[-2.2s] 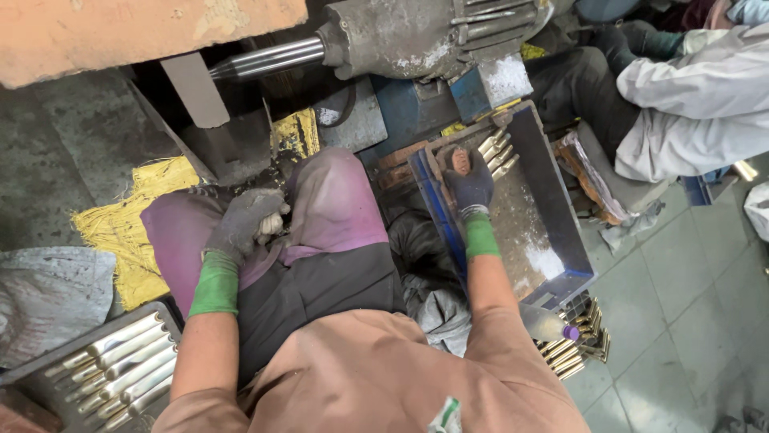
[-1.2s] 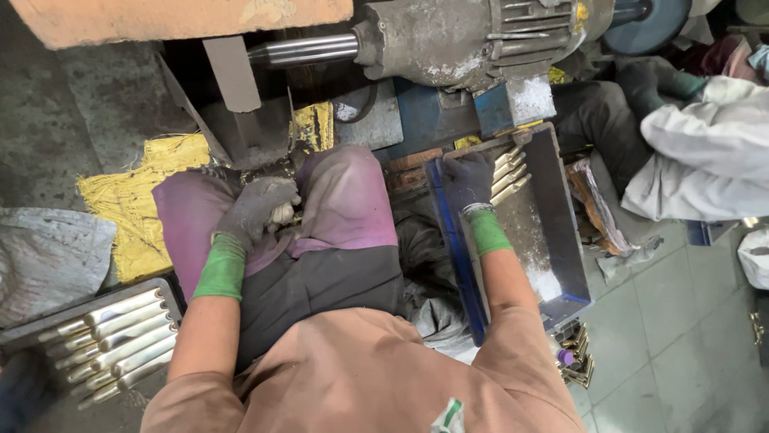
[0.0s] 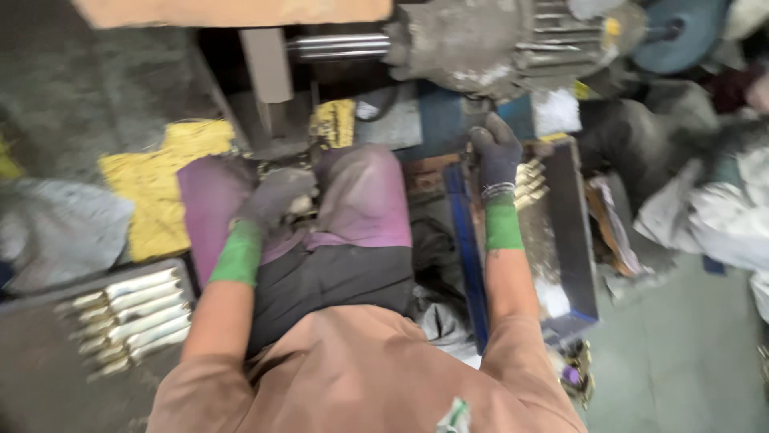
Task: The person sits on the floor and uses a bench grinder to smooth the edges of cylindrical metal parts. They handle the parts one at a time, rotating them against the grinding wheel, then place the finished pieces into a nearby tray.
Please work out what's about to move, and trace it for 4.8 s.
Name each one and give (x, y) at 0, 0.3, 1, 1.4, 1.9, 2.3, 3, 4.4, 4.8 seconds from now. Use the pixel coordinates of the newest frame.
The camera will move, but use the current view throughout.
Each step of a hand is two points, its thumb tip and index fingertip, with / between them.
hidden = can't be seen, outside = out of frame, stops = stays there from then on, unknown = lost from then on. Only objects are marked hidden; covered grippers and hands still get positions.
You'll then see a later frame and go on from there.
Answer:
right hand: (472, 132)/(477, 131) (368, 102)/(370, 92) (447, 174)/(450, 163) (451, 222)/(456, 217) (444, 197)/(455, 188) (459, 164)/(470, 169) (464, 161)/(469, 159) (499, 108)/(491, 109) (377, 113)/(378, 95)

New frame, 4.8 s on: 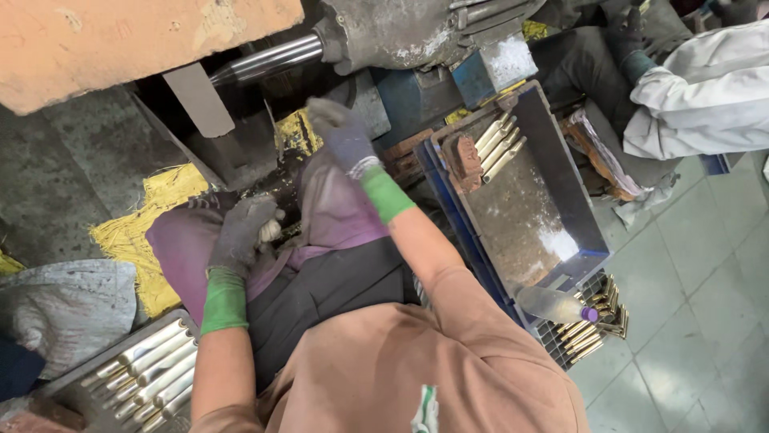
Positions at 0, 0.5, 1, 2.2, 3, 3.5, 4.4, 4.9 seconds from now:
left hand: (271, 206)/(275, 202) (277, 208)/(282, 204) (276, 211)/(281, 207) (274, 214)/(280, 212) (266, 215)/(270, 214) (260, 207)/(264, 205) (251, 205)/(258, 210) (249, 204)/(255, 206)
right hand: (321, 123)/(317, 104) (466, 129)/(469, 116) (438, 158)/(430, 130) (438, 130)/(438, 116) (332, 131)/(337, 115) (443, 185)/(444, 180) (472, 171)/(494, 154) (445, 167)/(466, 154)

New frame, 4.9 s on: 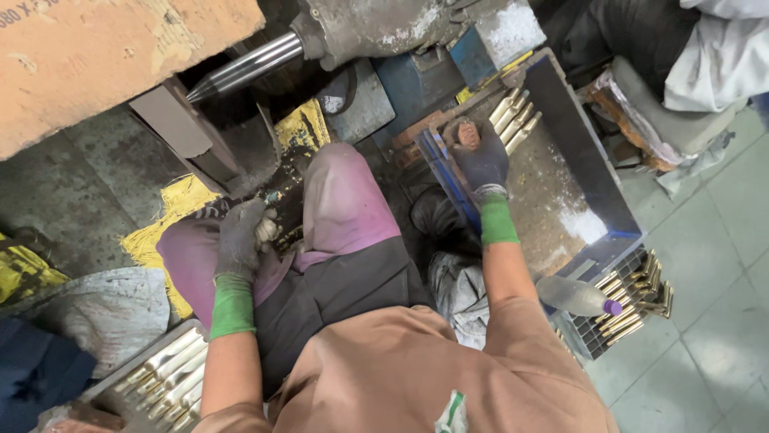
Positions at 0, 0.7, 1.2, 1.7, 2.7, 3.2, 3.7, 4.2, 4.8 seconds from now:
reddish-brown polishing compound bar: (469, 136) (473, 141) (471, 152) stops
right hand: (460, 146)/(483, 129) (473, 151)/(495, 137) (494, 167)/(500, 161) (501, 151)/(510, 138) (446, 118)/(447, 118) (442, 124)/(445, 124) (439, 120)/(444, 118) (444, 125)/(444, 112) (394, 69)/(389, 41)

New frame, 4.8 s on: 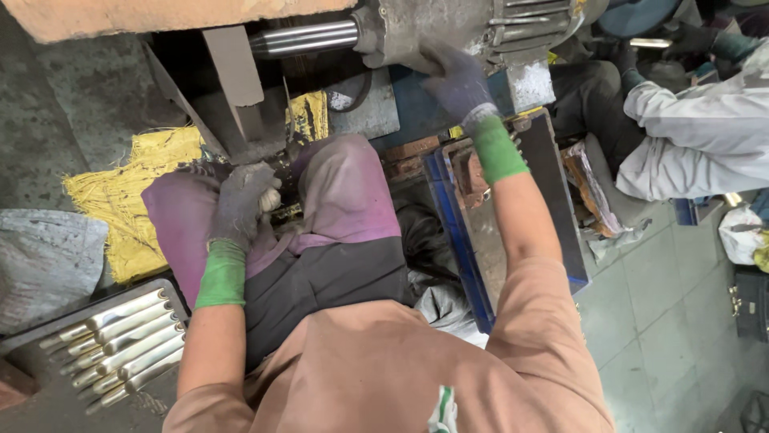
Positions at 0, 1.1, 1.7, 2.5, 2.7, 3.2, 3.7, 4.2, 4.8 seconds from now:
left hand: (266, 169)/(270, 168) (270, 175)/(273, 174) (266, 175)/(268, 174) (267, 174)/(269, 172) (267, 175)/(270, 172) (267, 170)/(271, 170) (259, 168)/(265, 166) (261, 170)/(269, 173) (193, 172)/(206, 164)
right hand: (424, 78)/(425, 52) (450, 147)/(452, 145) (426, 112)/(432, 104) (461, 148)/(459, 142) (462, 150)/(463, 148) (437, 95)/(437, 86) (409, 81)/(406, 82) (395, 154)/(330, 142) (354, 158)/(279, 134)

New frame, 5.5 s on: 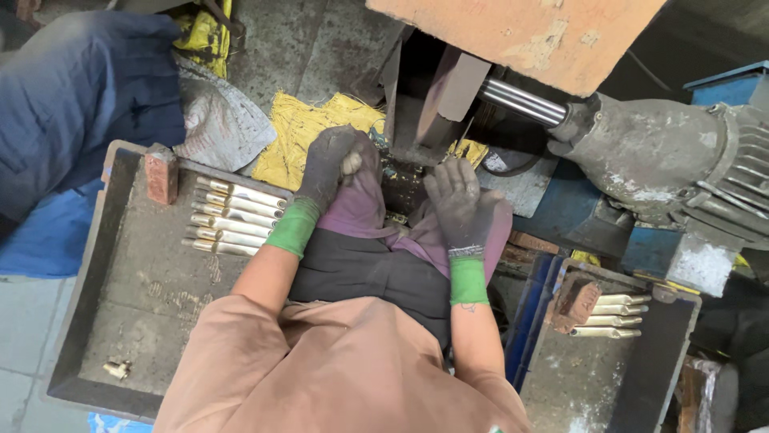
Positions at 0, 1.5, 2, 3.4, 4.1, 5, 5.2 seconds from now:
cylindrical brass part: (244, 192) (244, 192) (244, 192) (226, 253) (478, 223) (451, 215) (448, 206)
left hand: (348, 137)/(353, 133) (330, 153)/(338, 144) (163, 282)/(169, 279) (219, 231)/(199, 230) (379, 217)/(371, 180) (404, 188)/(409, 199) (407, 185)/(409, 195)
right hand: (502, 196)/(461, 175) (498, 176)/(458, 163) (444, 169)/(428, 174) (428, 189)/(422, 191) (448, 221)/(470, 191) (456, 236)/(464, 201) (467, 223)/(465, 210)

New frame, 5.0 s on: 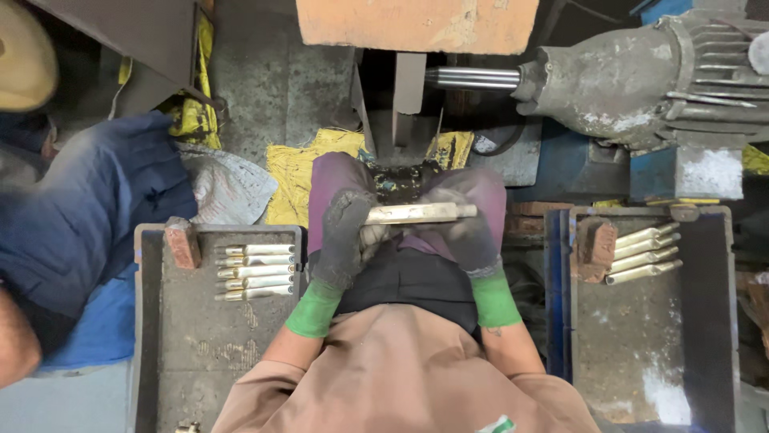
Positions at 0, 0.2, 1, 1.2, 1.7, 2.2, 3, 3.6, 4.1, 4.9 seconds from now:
cylindrical brass part: (418, 213) (417, 206) (411, 143) (410, 147) (397, 147) (404, 148) (401, 149) (406, 150) (387, 152) (387, 151)
left hand: (362, 198)/(372, 207) (366, 195)/(373, 204) (376, 127)/(379, 137) (377, 131)/(382, 139) (363, 131)/(368, 138) (371, 130)/(377, 138) (367, 134)/(374, 141) (374, 134)/(379, 143) (357, 137)/(360, 146) (355, 138)/(360, 145)
right hand: (430, 231)/(433, 198) (442, 217)/(440, 206) (458, 145)/(445, 150) (455, 146)/(442, 155) (442, 145)/(433, 154) (452, 145)/(438, 153) (448, 143)/(436, 153) (453, 149)/(439, 158) (432, 145)/(422, 156) (432, 146)/(422, 154)

